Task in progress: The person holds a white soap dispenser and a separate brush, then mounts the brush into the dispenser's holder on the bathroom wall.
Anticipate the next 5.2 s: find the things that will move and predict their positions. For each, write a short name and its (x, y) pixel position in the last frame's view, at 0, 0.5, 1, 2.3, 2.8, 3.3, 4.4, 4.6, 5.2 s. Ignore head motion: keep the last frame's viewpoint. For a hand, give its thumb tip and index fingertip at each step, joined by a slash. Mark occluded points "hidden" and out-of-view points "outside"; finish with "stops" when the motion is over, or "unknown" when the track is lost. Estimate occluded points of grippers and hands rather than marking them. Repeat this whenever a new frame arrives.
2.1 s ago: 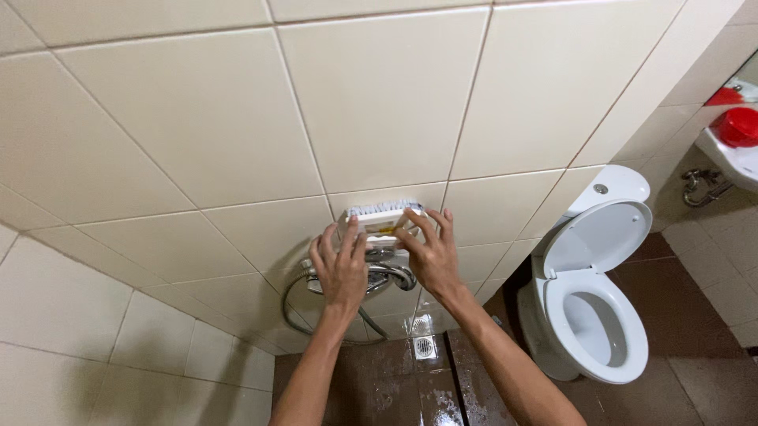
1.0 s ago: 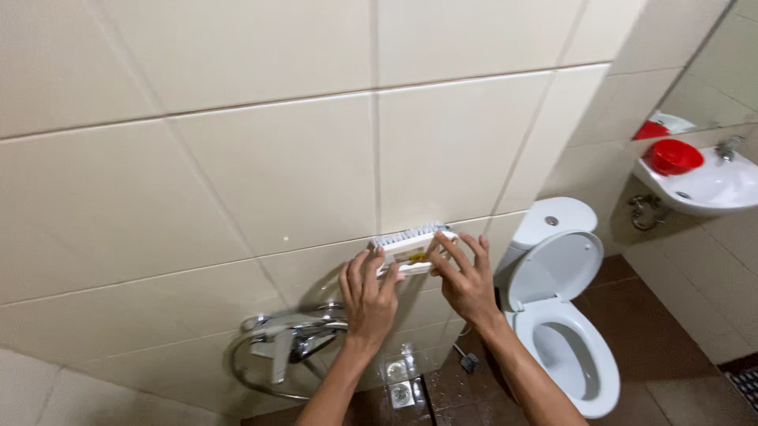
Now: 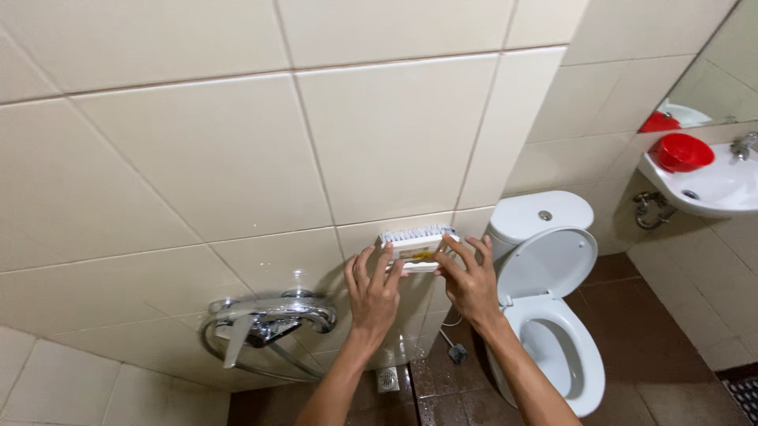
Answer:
white scrub brush: (418, 248) (314, 257) (262, 262) (461, 239) (418, 246) (285, 252) (340, 247) (397, 240) (439, 231)
left hand: (389, 278)/(397, 265) (288, 285)/(293, 271) (237, 295)/(240, 282) (437, 266)/(444, 253) (389, 275)/(398, 260) (259, 282)/(263, 269) (317, 274)/(326, 261) (377, 262)/(385, 247) (416, 259)/(425, 245)
right hand: (441, 270)/(438, 256) (336, 278)/(332, 267) (283, 287)/(276, 274) (486, 262)/(480, 248) (442, 267)/(437, 255) (307, 275)/(300, 264) (365, 267)/(357, 257) (422, 260)/(415, 247) (456, 257)/(457, 243)

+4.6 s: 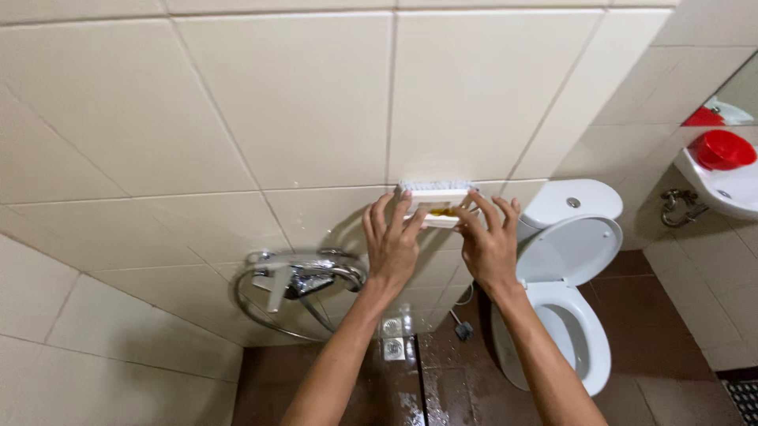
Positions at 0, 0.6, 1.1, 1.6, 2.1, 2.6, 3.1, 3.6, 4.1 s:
white scrub brush: (437, 204) (479, 199) (396, 199) (297, 203) (298, 205) (365, 190) (488, 185) (497, 210) (416, 219)
left hand: (413, 225)/(424, 210) (451, 226)/(463, 212) (370, 224)/(376, 215) (270, 229)/(275, 218) (282, 231)/(279, 223) (342, 215)/(343, 204) (461, 210)/(470, 199) (479, 231)/(484, 216) (391, 242)/(400, 226)
right hand: (461, 226)/(456, 211) (495, 225)/(499, 211) (412, 224)/(411, 209) (315, 228)/(306, 213) (316, 231)/(312, 218) (383, 213)/(382, 204) (513, 208)/(509, 197) (515, 238)/(513, 222) (431, 244)/(430, 232)

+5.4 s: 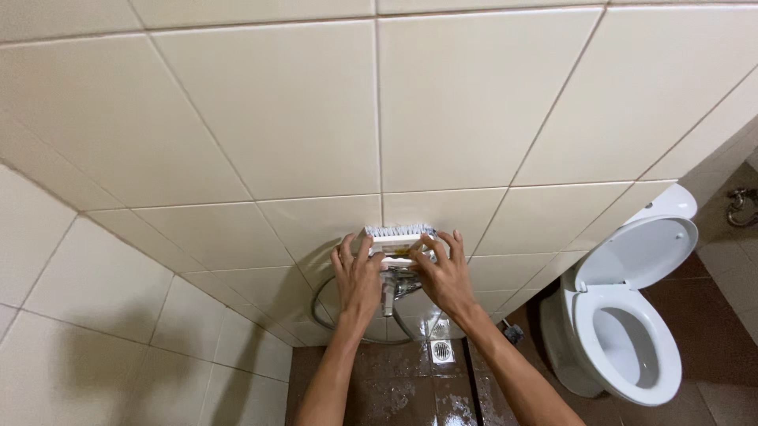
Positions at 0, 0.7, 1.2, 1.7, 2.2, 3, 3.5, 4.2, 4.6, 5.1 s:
white scrub brush: (398, 245) (473, 256) (485, 252) (409, 243) (386, 243) (511, 257) (594, 230) (561, 265) (567, 253) (599, 221)
left hand: (373, 271)/(382, 259) (456, 278)/(459, 266) (456, 279)/(461, 264) (381, 273)/(389, 257) (367, 274)/(366, 261) (487, 283)/(493, 272) (563, 257)/(573, 248) (534, 287)/(542, 272) (535, 275)/(546, 263) (558, 250)/(574, 234)
right hand: (415, 270)/(412, 256) (490, 278)/(489, 266) (504, 272)/(498, 264) (427, 267)/(420, 256) (407, 268)/(396, 257) (535, 282)/(529, 265) (617, 256)/(617, 241) (584, 290)/(579, 273) (592, 279)/(589, 262) (620, 248)/(621, 232)

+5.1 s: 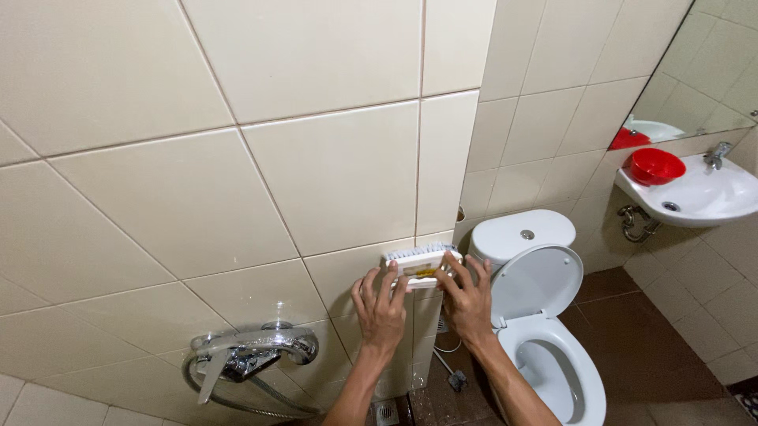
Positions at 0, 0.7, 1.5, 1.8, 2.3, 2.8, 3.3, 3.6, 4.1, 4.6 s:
white scrub brush: (422, 265) (366, 269) (245, 303) (272, 307) (375, 292) (435, 294) (399, 307) (355, 310) (303, 314) (384, 314)
left hand: (394, 296)/(402, 280) (337, 300)/(344, 283) (219, 337)/(224, 320) (248, 341)/(253, 326) (356, 322)/(360, 310) (420, 320)/(423, 305) (377, 332)/(383, 318) (334, 336)/(336, 322) (285, 347)/(288, 331) (365, 350)/(371, 334)
right hand: (444, 288)/(437, 274) (387, 288)/(380, 279) (263, 320)/(252, 315) (290, 327)/(281, 317) (400, 314)/(387, 301) (462, 314)/(451, 301) (422, 326)/(413, 316) (369, 329)/(363, 319) (317, 335)/(312, 325) (407, 344)/(397, 324)

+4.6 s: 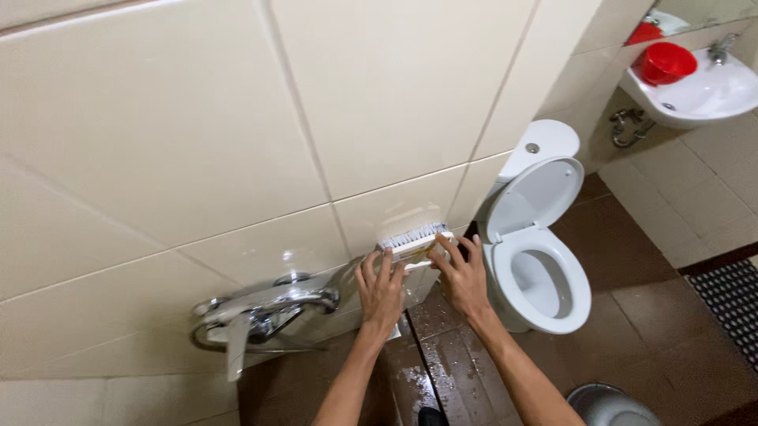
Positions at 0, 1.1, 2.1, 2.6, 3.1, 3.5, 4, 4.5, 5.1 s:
white scrub brush: (415, 245) (419, 251) (369, 261) (458, 243) (454, 235) (386, 246) (347, 270) (405, 257) (443, 251)
left hand: (395, 282)/(400, 266) (399, 288)/(402, 268) (347, 298)/(353, 280) (446, 272)/(445, 260) (440, 267)/(439, 255) (364, 282)/(369, 267) (327, 307)/(332, 288) (388, 293)/(391, 276) (421, 282)/(430, 265)
right hand: (443, 272)/(432, 254) (443, 268)/(434, 257) (392, 280)/(384, 270) (489, 261)/(475, 247) (483, 265)/(474, 243) (413, 265)/(402, 256) (364, 294)/(359, 278) (429, 276)/(422, 264) (471, 272)/(458, 257)

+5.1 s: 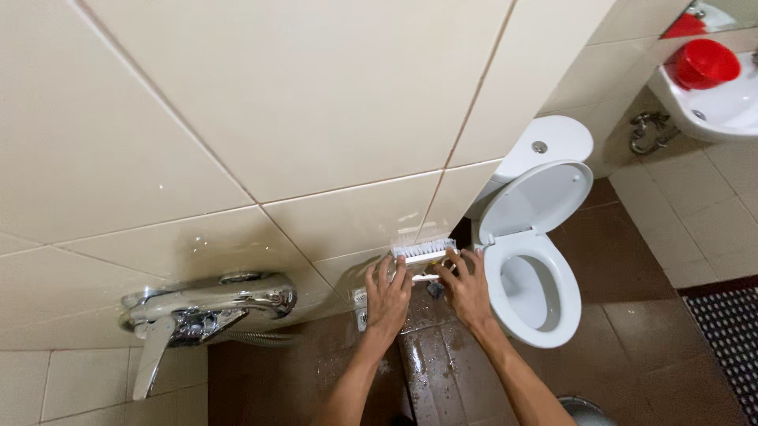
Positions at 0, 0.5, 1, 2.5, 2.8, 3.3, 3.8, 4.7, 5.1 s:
white scrub brush: (423, 259) (361, 269) (343, 269) (371, 267) (333, 267) (412, 256) (435, 260) (344, 262) (352, 273)
left hand: (396, 289)/(407, 272) (331, 300)/(341, 282) (313, 303)/(327, 286) (342, 297)/(351, 281) (309, 300)/(315, 284) (390, 289)/(393, 274) (411, 290)/(418, 276) (320, 294)/(327, 278) (328, 300)/(335, 283)
right hand: (450, 286)/(438, 269) (380, 290)/(372, 278) (368, 295)/(354, 280) (393, 287)/(384, 274) (357, 292)/(347, 276) (434, 284)/(429, 265) (454, 281)/(449, 267) (366, 282)/(355, 275) (373, 291)/(361, 282)

